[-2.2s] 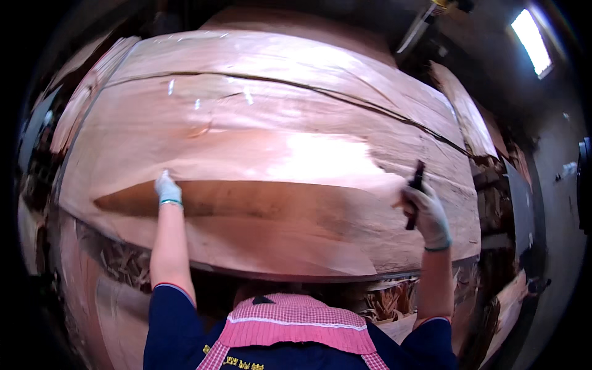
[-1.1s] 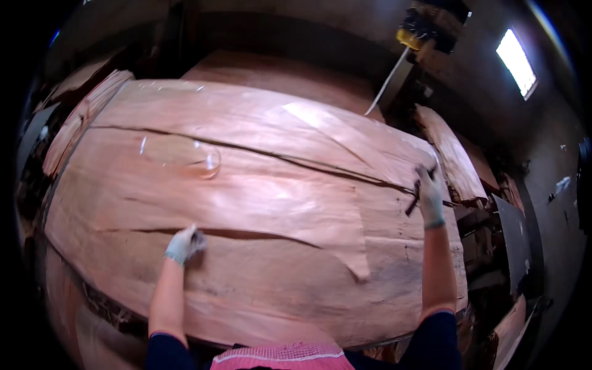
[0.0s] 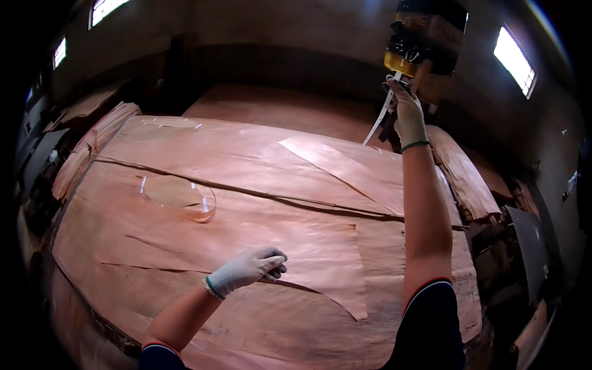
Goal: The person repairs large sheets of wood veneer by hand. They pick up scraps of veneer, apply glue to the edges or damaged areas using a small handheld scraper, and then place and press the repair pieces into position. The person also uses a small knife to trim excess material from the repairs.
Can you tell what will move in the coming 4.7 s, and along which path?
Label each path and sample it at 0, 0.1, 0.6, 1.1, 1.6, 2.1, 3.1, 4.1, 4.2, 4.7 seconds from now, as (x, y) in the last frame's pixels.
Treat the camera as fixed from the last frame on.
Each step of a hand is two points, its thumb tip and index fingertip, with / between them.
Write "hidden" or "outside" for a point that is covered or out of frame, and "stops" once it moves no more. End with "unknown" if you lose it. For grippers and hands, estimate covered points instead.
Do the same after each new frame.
small dark knife: (388, 128) (382, 137) (340, 255) (370, 320) outside hidden (128, 333) (137, 323) (137, 323) (177, 297)
white paper tape strip: (381, 116) (370, 132) (368, 172) (335, 346) outside (140, 363) (125, 321) (134, 313) (135, 313) (181, 293)
left hand: (280, 257)/(284, 261) (283, 257)/(286, 261) (371, 173)/(375, 181) (337, 340)/(351, 324) outside unknown
right hand: (390, 81)/(387, 84) (384, 92)/(381, 93) (350, 221)/(347, 222) (378, 303)/(382, 277) outside/(121, 353) unknown

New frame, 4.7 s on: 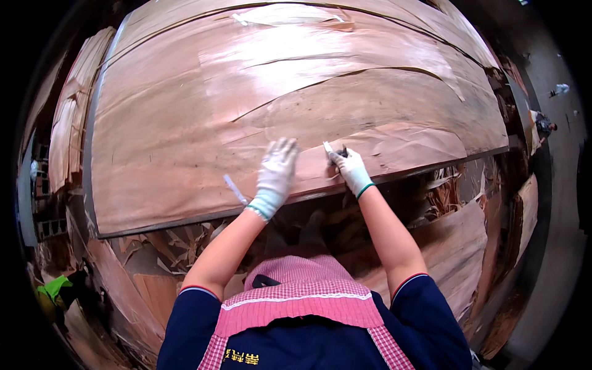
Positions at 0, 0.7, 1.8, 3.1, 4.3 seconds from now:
long veneer sheet with curved edge: (333, 55) (333, 55) (333, 55) (351, 57) (379, 35)
small dark knife: (341, 154) (411, 151) (453, 143) (459, 192) (471, 77)
white paper tape strip: (329, 152) (410, 167) (454, 137) (463, 145) (463, 145)
left hand: (291, 163)/(294, 145) (377, 150)/(379, 125) (435, 140)/(436, 135) (421, 83)/(424, 74) (462, 28)/(459, 24)
right hand: (330, 152)/(330, 155) (404, 146)/(405, 148) (450, 142)/(451, 146) (456, 188)/(456, 188) (481, 57)/(473, 56)

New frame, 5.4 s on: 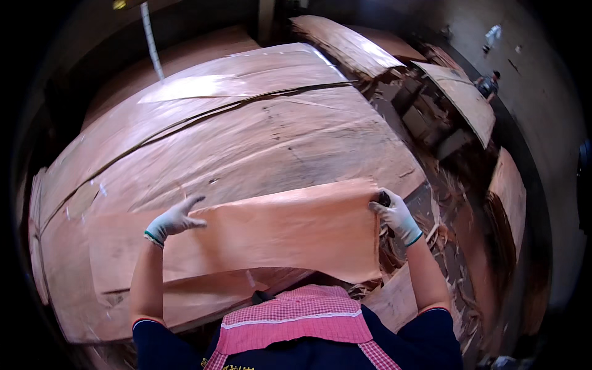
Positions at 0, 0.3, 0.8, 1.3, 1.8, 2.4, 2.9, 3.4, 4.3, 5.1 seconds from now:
long veneer sheet with curved edge: (250, 236) (302, 220) (348, 108) (342, 111) (287, 149) (275, 126) (270, 105) (247, 143) (220, 84) (243, 109)
small dark knife: (383, 199) (416, 197) (432, 95) (435, 122) (398, 132) (380, 53) (394, 42) (362, 115) (330, 130) (332, 121)
left hand: (205, 226)/(202, 197) (222, 225)/(226, 213) (224, 113)/(224, 106) (268, 158)/(268, 145) (219, 202)/(225, 207) (214, 197)/(227, 204) (165, 165)/(167, 163) (53, 236)/(58, 230) (256, 87)/(256, 85) (254, 99)/(253, 98)
right hand: (370, 203)/(369, 196) (405, 201)/(405, 193) (426, 93)/(423, 91) (433, 103)/(426, 102) (385, 115)/(384, 113) (372, 29)/(367, 29) (384, 20)/(376, 16) (341, 108)/(334, 107) (315, 116)/(313, 116) (311, 110)/(310, 108)

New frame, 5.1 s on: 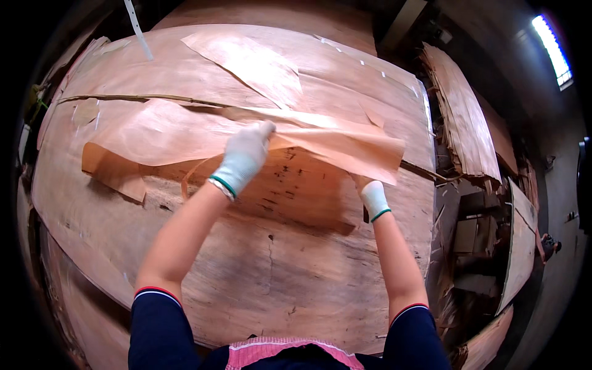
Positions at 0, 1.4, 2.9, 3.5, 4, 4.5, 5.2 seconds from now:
long veneer sheet with curved edge: (250, 134) (185, 166) (162, 203) (130, 204) stops
small dark knife: (365, 211) (348, 184) (290, 223) (196, 186) (156, 213) (283, 213) (125, 186)
left hand: (261, 135)/(264, 130) (187, 181)/(186, 185) (193, 200)/(172, 189) (126, 191)/(119, 184) (124, 192)/(118, 186) (129, 189)/(118, 183) (131, 193)/(109, 174)
right hand: (351, 179)/(352, 175) (358, 147)/(362, 148) (269, 203)/(275, 210) (200, 195)/(205, 189) (161, 215)/(166, 210) (289, 211)/(294, 205) (130, 179)/(132, 176)

